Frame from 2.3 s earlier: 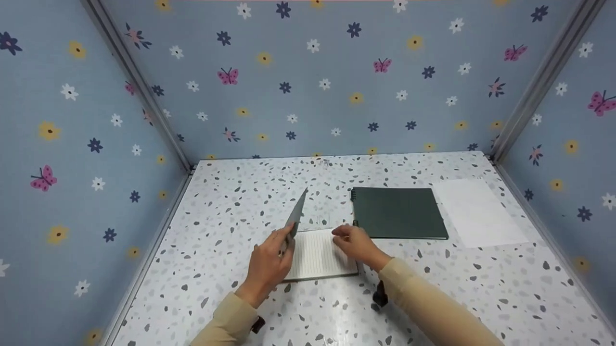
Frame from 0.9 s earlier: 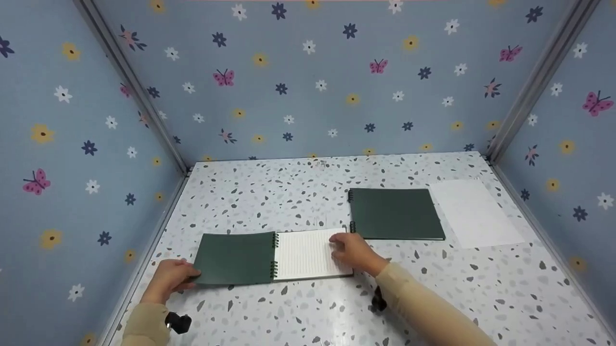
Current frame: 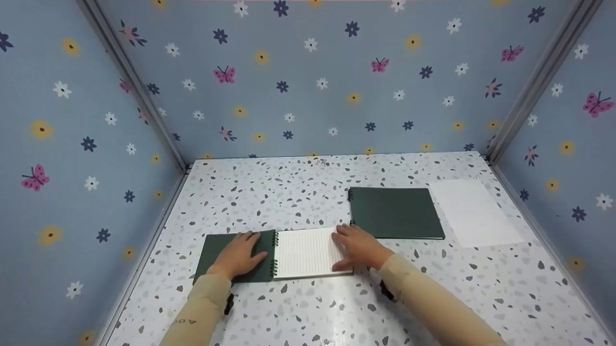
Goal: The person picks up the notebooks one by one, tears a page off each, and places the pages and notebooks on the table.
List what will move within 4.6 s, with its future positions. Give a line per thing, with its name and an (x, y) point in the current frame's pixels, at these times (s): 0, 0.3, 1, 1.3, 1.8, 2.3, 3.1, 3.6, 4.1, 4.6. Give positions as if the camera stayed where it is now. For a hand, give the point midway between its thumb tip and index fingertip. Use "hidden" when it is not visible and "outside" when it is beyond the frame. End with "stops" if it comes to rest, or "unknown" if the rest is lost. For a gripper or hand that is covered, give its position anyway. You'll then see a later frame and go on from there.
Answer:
right hand: (325, 247) (325, 246) (320, 245) (323, 231) (327, 230) (329, 240) (331, 246) (331, 249) (332, 252) (336, 253)

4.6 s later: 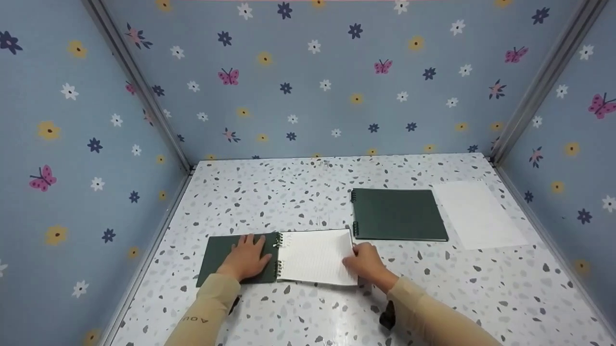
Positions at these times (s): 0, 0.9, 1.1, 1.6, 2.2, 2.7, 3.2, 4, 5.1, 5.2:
lined notebook page: (318, 258) (325, 261) (341, 255) (340, 217) (315, 203) (317, 208) (316, 208) (321, 208) stops
left hand: (260, 241) (260, 241) (261, 241) (261, 241) (261, 242) (260, 242) (260, 242) (216, 257) (204, 251) (202, 246)
right hand: (339, 254) (349, 259) (361, 249) (359, 217) (336, 197) (336, 199) (337, 199) (324, 233) (336, 259) (336, 259)

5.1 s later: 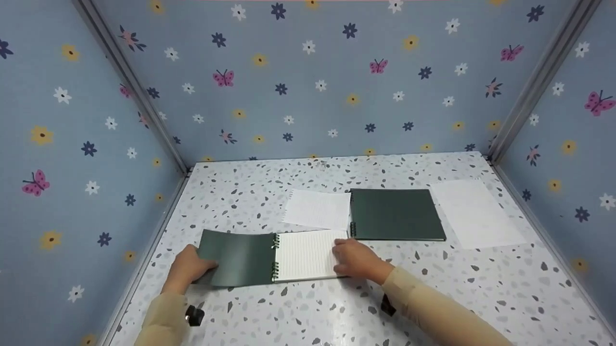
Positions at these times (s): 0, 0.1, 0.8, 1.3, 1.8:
small green spiral notebook: (276, 258) (276, 256) (291, 251) (311, 252) (313, 251)
left hand: (201, 254) (199, 249) (232, 228) (282, 248) (296, 263)
right hand: (333, 260) (333, 260) (332, 259) (328, 249) (337, 232)

